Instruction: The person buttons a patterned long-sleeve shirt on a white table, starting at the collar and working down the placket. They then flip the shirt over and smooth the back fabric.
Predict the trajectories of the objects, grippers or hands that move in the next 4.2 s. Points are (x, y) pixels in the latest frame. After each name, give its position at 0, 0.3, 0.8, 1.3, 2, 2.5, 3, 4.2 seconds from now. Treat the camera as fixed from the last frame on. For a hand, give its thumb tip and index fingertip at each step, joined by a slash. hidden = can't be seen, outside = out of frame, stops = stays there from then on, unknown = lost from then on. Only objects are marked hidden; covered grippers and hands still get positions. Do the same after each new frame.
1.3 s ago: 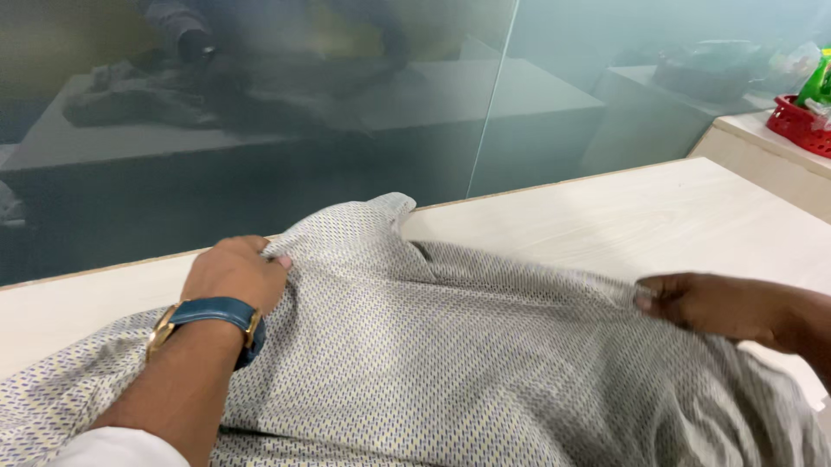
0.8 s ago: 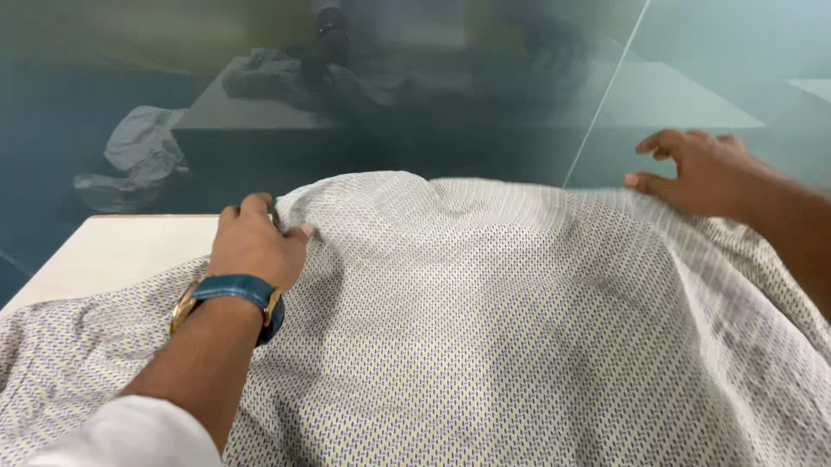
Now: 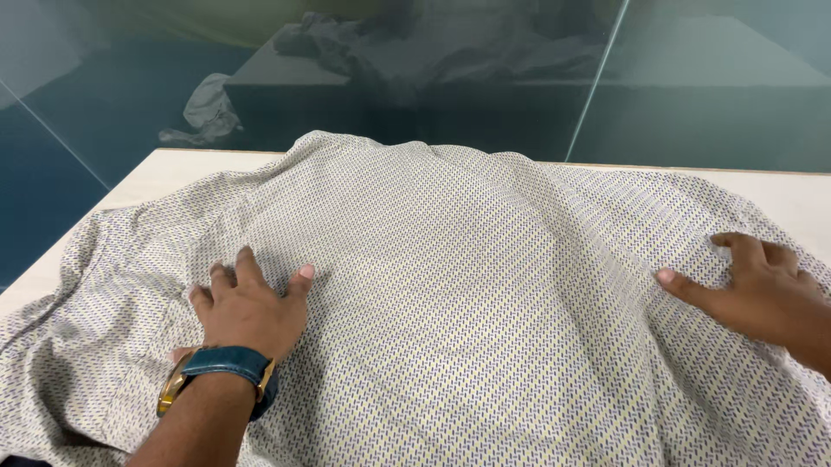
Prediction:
patterned long-sleeve shirt: (435, 318) (418, 328) (418, 340) (420, 371) (422, 358) (426, 341) (439, 331) (443, 314)
left hand: (310, 271)/(244, 256) (284, 288)/(217, 270) (241, 349)/(177, 328) (135, 361)/(51, 343) (109, 368)/(52, 339) (225, 320)/(179, 275) (344, 292)/(318, 261) (345, 235)/(301, 220)
right hand: (662, 274)/(732, 247) (685, 301)/(775, 292) (792, 378)/(803, 424) outside outside (740, 361)/(797, 382) (756, 294)/(791, 312) (683, 170)/(719, 161)

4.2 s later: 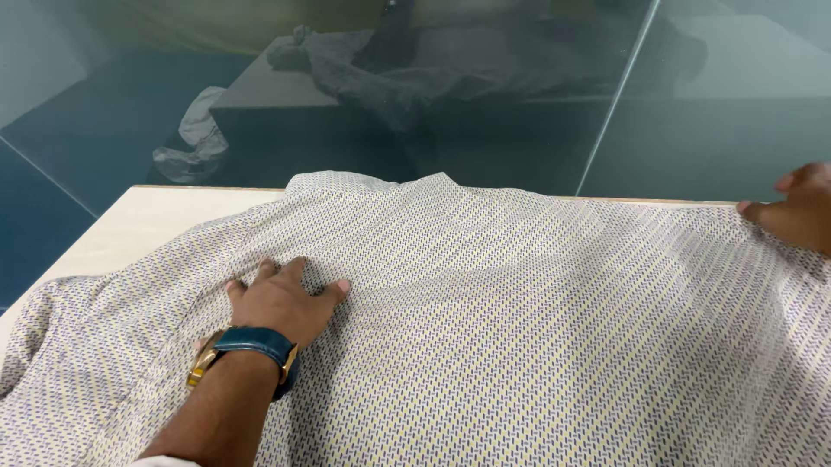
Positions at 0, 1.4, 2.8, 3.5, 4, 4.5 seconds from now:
patterned long-sleeve shirt: (454, 363) (400, 398) (363, 443) (380, 411) (380, 396) (412, 386)
left hand: (345, 283)/(297, 264) (307, 192)/(270, 197) (342, 277)/(327, 238) (294, 241)/(269, 220) (291, 251)/(268, 239) (302, 278)/(280, 252)
right hand: (712, 198)/(751, 186) (523, 246)/(556, 228) (412, 223)/(399, 215) (536, 204)/(533, 180) (712, 170)/(732, 147) (813, 379)/(818, 353)

